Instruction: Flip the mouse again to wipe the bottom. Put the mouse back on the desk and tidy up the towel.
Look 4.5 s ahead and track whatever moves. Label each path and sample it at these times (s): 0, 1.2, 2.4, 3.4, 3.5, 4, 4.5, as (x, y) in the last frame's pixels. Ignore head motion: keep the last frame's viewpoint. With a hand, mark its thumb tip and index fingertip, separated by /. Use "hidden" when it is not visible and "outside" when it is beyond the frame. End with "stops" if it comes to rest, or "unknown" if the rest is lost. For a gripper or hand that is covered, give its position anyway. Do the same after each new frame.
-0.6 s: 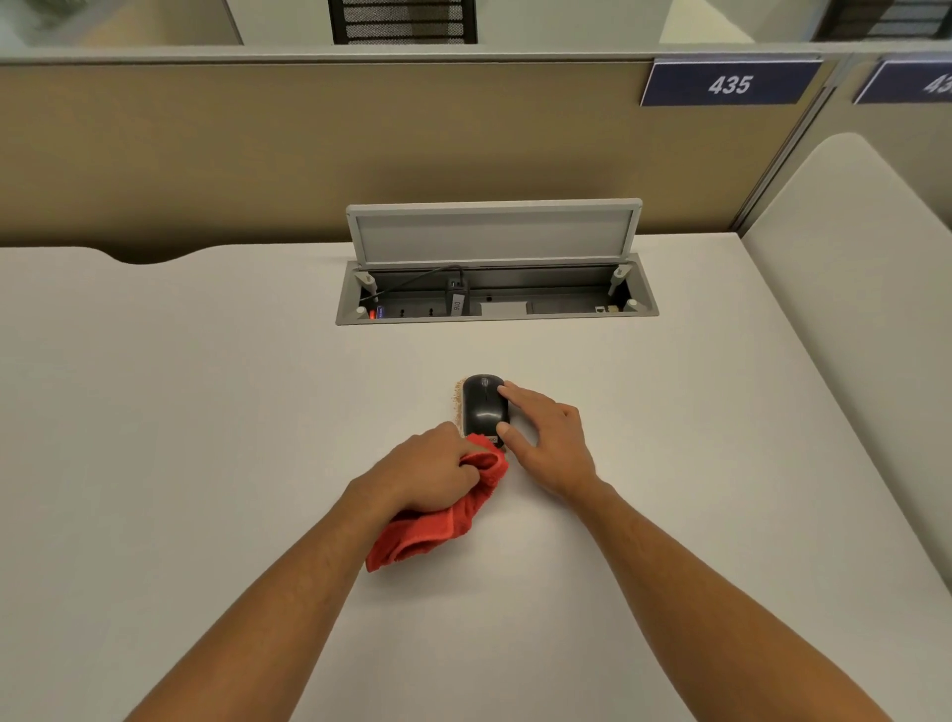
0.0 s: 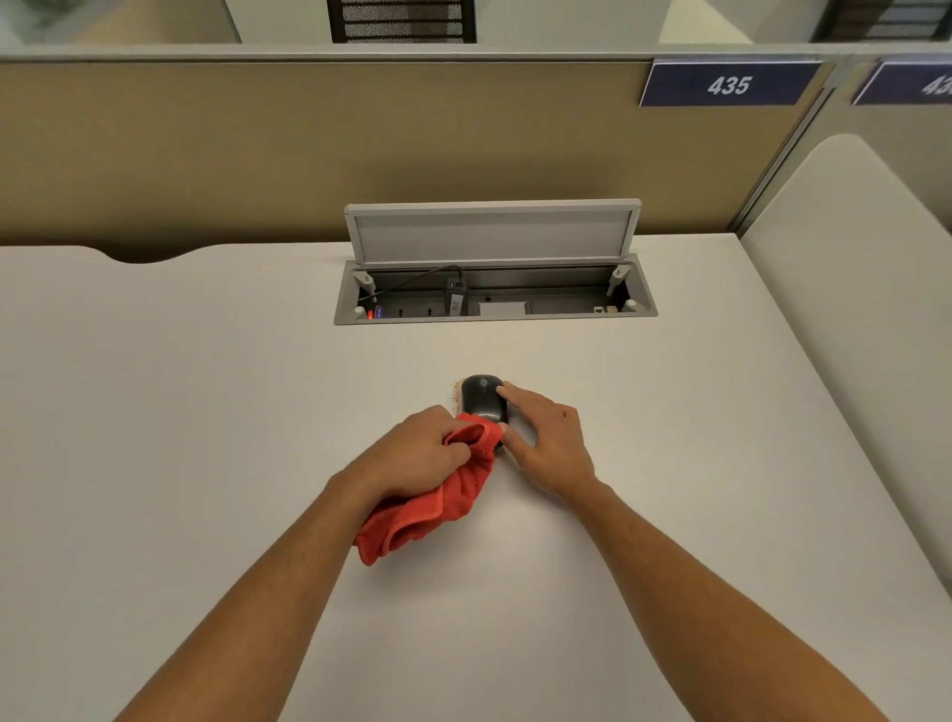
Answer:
red towel: (434, 499) (455, 434) (428, 437) (552, 488) (576, 482) (664, 429) (656, 419)
left hand: (464, 442)/(461, 455) (463, 378)/(461, 399) (432, 384)/(440, 397) (486, 406)/(493, 384) (463, 404)/(472, 395) (407, 431)/(404, 420) (423, 436)/(407, 415)
right hand: (498, 424)/(499, 386) (500, 423)/(498, 385) (514, 405)/(519, 375) (563, 438)/(554, 430) (589, 430)/(568, 427) (659, 378)/(644, 372) (661, 363)/(650, 375)

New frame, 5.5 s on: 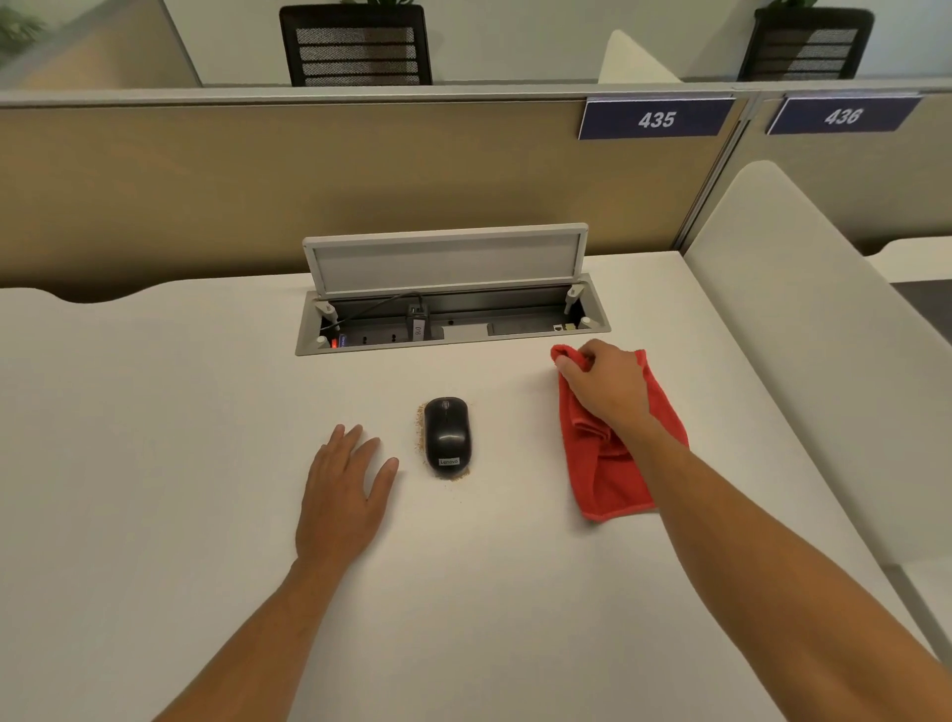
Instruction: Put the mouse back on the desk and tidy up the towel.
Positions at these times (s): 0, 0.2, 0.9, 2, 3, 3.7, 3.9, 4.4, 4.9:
red towel: (613, 444) (604, 438) (592, 435) (591, 412) (570, 407) (581, 425) (581, 424) (582, 427) (593, 432)
right hand: (561, 353)/(573, 363) (579, 348)/(576, 371) (611, 395)/(634, 361) (609, 470)/(579, 437) (599, 427)/(577, 416) (544, 442)/(550, 405) (548, 425)/(550, 407) (562, 398)/(561, 398) (615, 365)/(596, 345)

